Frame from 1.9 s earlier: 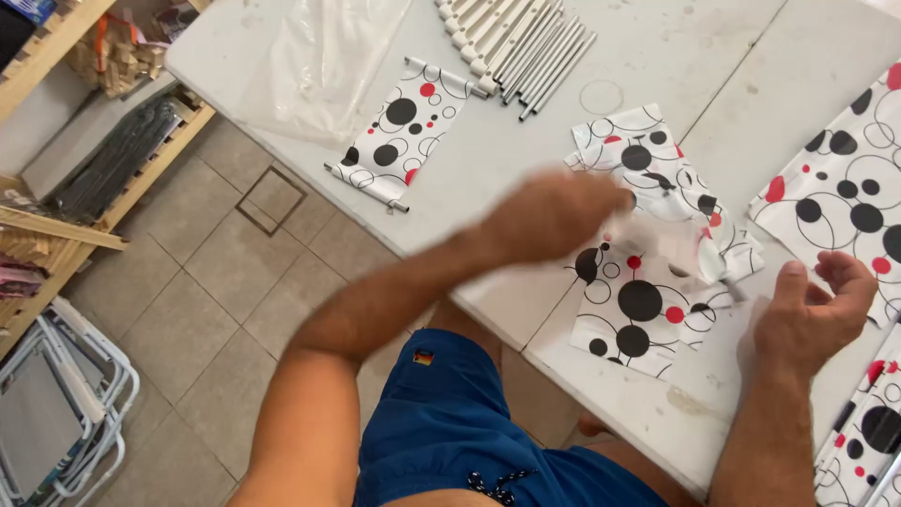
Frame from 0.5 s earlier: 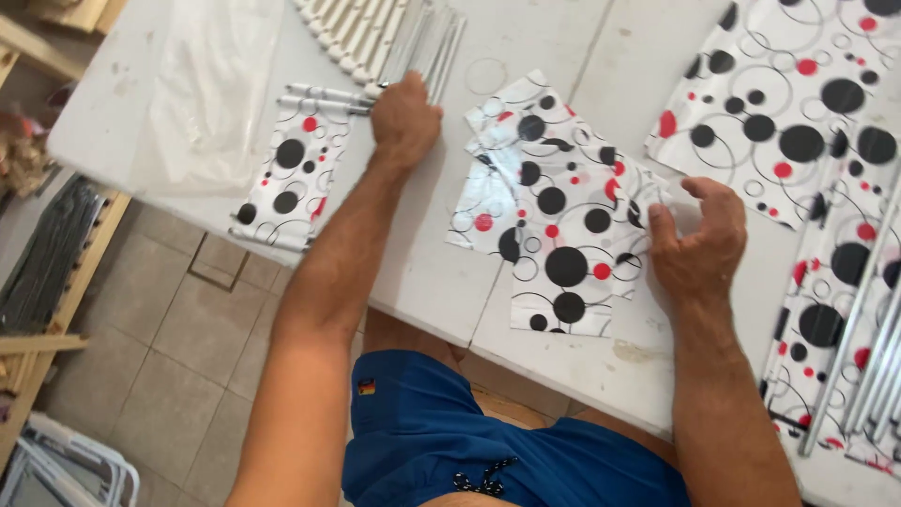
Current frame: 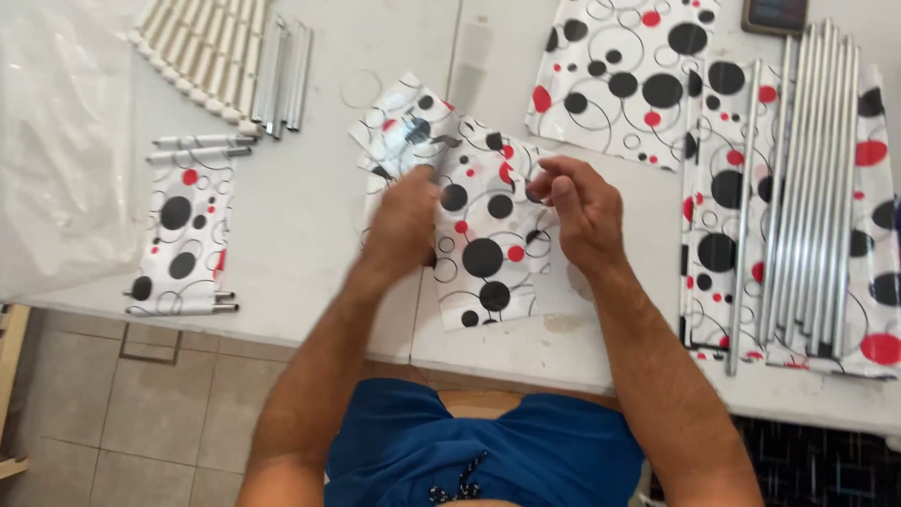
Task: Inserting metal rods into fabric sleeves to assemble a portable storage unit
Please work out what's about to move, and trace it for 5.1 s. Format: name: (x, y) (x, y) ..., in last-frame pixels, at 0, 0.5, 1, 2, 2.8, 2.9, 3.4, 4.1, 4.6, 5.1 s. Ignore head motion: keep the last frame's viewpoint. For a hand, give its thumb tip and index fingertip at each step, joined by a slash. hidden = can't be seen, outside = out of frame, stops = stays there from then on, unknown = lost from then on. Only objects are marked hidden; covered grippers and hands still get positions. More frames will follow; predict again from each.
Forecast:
dotted fabric sleeve: (483, 239) (484, 243) (456, 256) (458, 257) (457, 259) (457, 258) (479, 266) (472, 255) stops
short metal rod: (442, 158) (592, 143) (573, 155) (545, 162) (539, 173) (539, 173) (540, 177) (492, 157) (497, 193) (502, 200)
short metal rod: (448, 152) (610, 130) (581, 152) (556, 164) (552, 175) (552, 174) (563, 164) (625, 121) (565, 260) (532, 386)
left hand: (427, 185)/(435, 198) (473, 150)/(469, 145) (469, 159)/(488, 162) (481, 153)/(495, 155) (483, 158)/(502, 164) (487, 161)/(503, 167) (504, 173)/(515, 152) (468, 164)/(486, 168) (475, 369)/(476, 362) (483, 376)/(476, 360)
right hand: (556, 177)/(537, 164) (588, 160)/(578, 150) (579, 174)/(575, 159) (593, 166)/(581, 159) (588, 169)/(576, 165) (589, 167)/(576, 165) (578, 166)/(578, 159) (611, 154)/(596, 150) (582, 287)/(595, 311) (551, 423)/(547, 406)

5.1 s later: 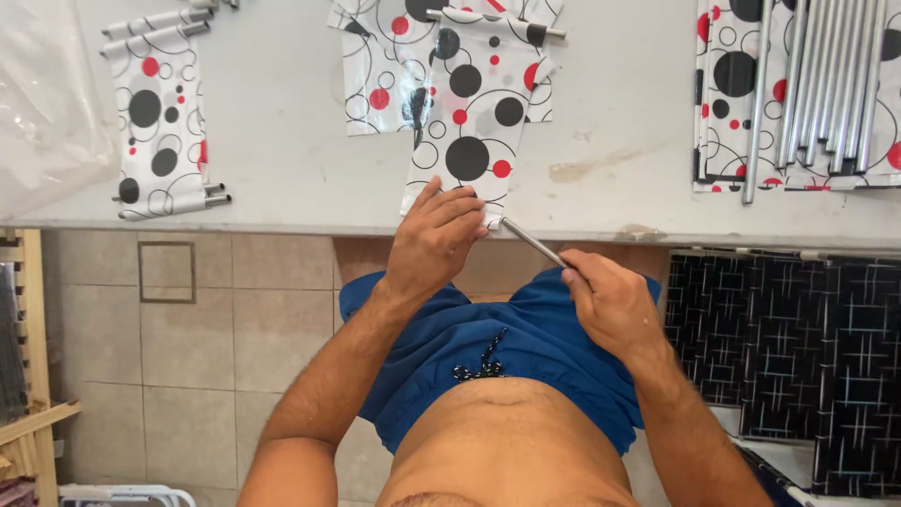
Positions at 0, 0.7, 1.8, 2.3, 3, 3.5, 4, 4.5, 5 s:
dotted fabric sleeve: (472, 120) (480, 122) hidden (99, 73) (144, 117) stops
dotted fabric sleeve: hidden hidden (440, 31) (440, 31) (440, 31) (440, 31) (440, 31) (435, 22) outside
short metal rod: (542, 248) (501, 216) hidden hidden (170, 191) stops
left hand: (492, 228)/(483, 216) (481, 222)/(472, 201) unknown
right hand: (564, 269)/(559, 255) (512, 210)/(506, 197) (558, 182)/(571, 163) (548, 191)/(561, 169) (547, 184)/(555, 176) (547, 187)/(555, 178) outside outside (554, 1)/outside

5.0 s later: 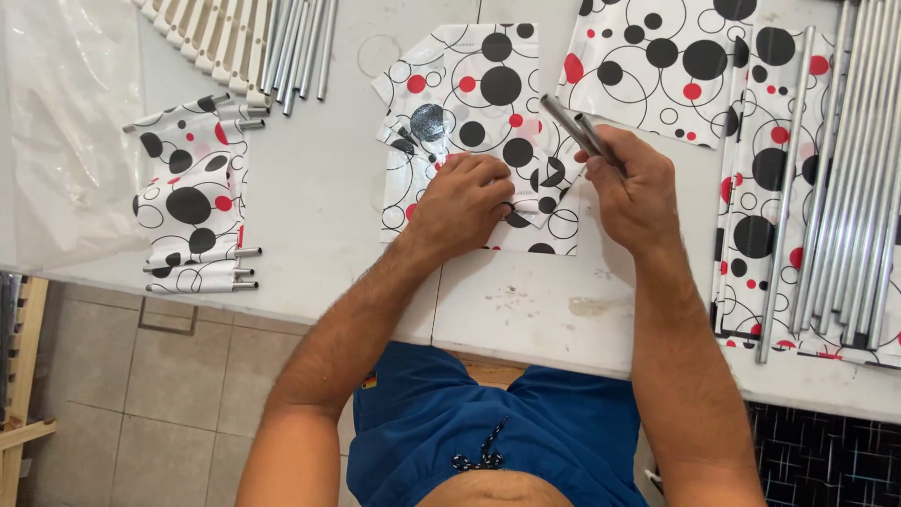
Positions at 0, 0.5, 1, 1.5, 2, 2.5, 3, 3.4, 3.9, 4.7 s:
dotted fabric sleeve: (500, 110) (470, 89) (503, 90) (477, 97) (483, 96) (475, 228) (484, 221) (484, 218) (489, 223) (494, 208)
short metal rod: (572, 130) (546, 161) (527, 178) (481, 183) (474, 182) (462, 284) (470, 290) (469, 288) (471, 291) (455, 290)
short metal rod: (598, 144) (563, 161) (545, 173) (544, 175) (536, 178) (591, 129) (594, 137) (580, 130) (562, 128) (524, 121)
left hand: (501, 202)/(514, 190) (482, 168)/(487, 164) (504, 181)/(506, 173) (507, 183)/(507, 178) (510, 186)/(510, 178) (512, 155)/(494, 160) (532, 126)/(542, 111) (529, 125)/(545, 116) (531, 123)/(542, 117) (482, 214)/(484, 216)
right hand: (596, 156)/(584, 140) (589, 153)/(572, 152) (556, 170)/(545, 168) (544, 184)/(542, 180) (519, 186)/(523, 178) (606, 145)/(597, 142) (621, 145)/(617, 136) (616, 131)/(608, 127) (570, 132)/(591, 110) (574, 148)/(577, 121)

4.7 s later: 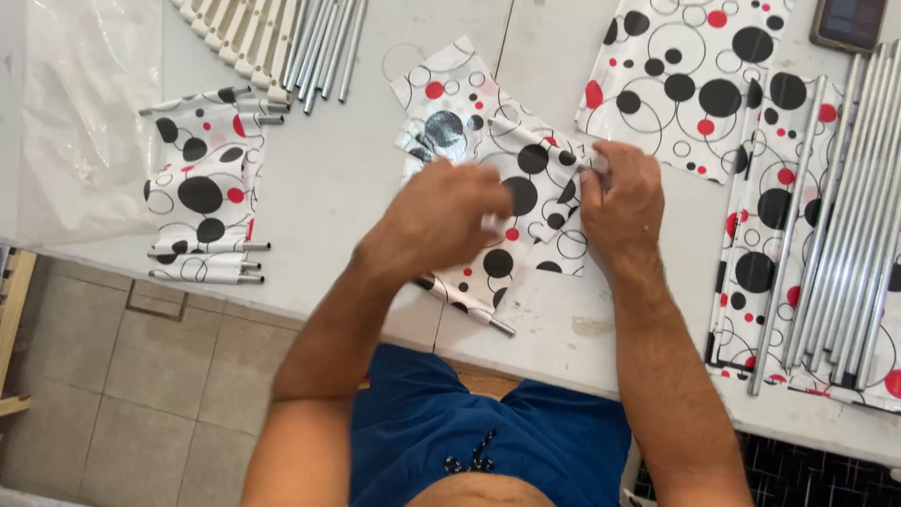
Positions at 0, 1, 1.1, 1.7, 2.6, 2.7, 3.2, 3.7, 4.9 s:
dotted fabric sleeve: (510, 225) (170, 91) (172, 113) (182, 193) stops
dotted fabric sleeve: (448, 115) (448, 115) (448, 115) (448, 115) (448, 115) (448, 115) (464, 119) (467, 112) (476, 116)
short metal rod: hidden hidden hidden hidden (513, 111) (602, 157) (625, 118) (568, 152) (572, 149)
short metal rod: hidden hidden hidden hidden (524, 107) (615, 148) (656, 137) (586, 162) (588, 160)
left hand: (498, 230)/(499, 232) (185, 179)/(220, 171) (126, 187)/(161, 184) (310, 128)/(309, 119) (478, 154)/(477, 164) (548, 203)/(538, 214) (517, 202)/(518, 186) (515, 208)/(507, 200) (520, 211)/(516, 206)
right hand: (592, 174)/(597, 148) (590, 167)/(612, 143) (588, 170)/(610, 146) (580, 175)/(599, 151) (591, 164)/(581, 146) (592, 170)/(569, 152) (638, 158)/(622, 150) (594, 171)/(594, 168) (600, 169)/(596, 168)

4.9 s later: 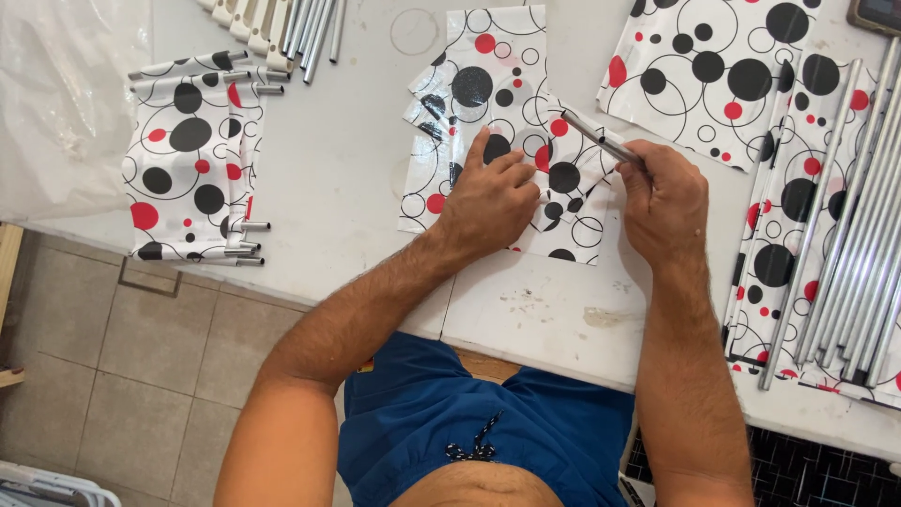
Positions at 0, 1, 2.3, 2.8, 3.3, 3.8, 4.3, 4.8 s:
dotted fabric sleeve: (496, 96) (506, 97) (514, 100) (501, 135) (491, 180) (488, 199) (489, 197) (513, 213)
short metal rod: (597, 135) (544, 188) (504, 182) (484, 213) (486, 259) (490, 270) (492, 269) (495, 289)
short metal rod: (614, 148) (562, 204) (592, 190) (628, 183) (623, 136) (610, 96) (580, 98) (570, 116)
left hand: (537, 199)/(532, 194) (541, 187)/(536, 178) (546, 190)/(541, 189) (523, 239)/(518, 229) (519, 98)/(536, 86) (509, 105)/(536, 89) (517, 96)/(536, 85) (573, 121)/(572, 123)
right hand: (626, 158)/(621, 156) (574, 182)/(567, 182) (580, 194)/(584, 187) (601, 194)/(611, 182) (644, 163)/(641, 144) (639, 107)/(634, 100) (621, 103)/(608, 99) (605, 120)/(587, 95)

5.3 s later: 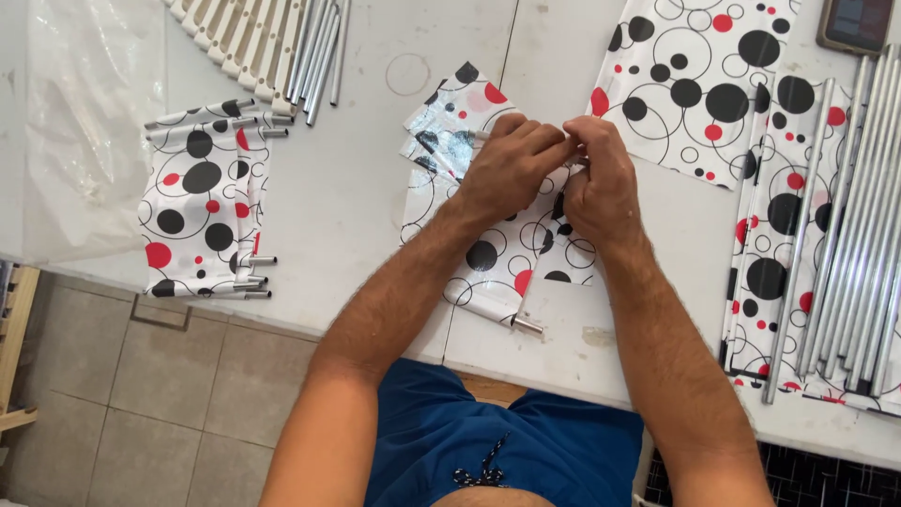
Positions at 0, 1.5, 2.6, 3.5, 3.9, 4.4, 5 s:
dotted fabric sleeve: (507, 237) (89, 120) (168, 210) stops
dotted fabric sleeve: hidden (508, 184) (508, 184) (497, 150) (496, 128) (497, 128) (509, 132)
pair of short metal rods: hidden hidden (375, 80) (673, 109) (665, 103) (615, 114) (606, 122)
left hand: (567, 156)/(575, 147) (49, 193)/(56, 193) (374, 119)/(350, 119) (569, 232)/(552, 189) (527, 237)/(546, 196) (543, 230)/(554, 201) (550, 237)/(552, 220)
right hand: (599, 166)/(566, 125) (609, 172)/(612, 124) (592, 167)/(602, 122) (647, 135)/(616, 131) (645, 134)/(631, 129) (614, 141)/(604, 140) (609, 143)/(600, 140)

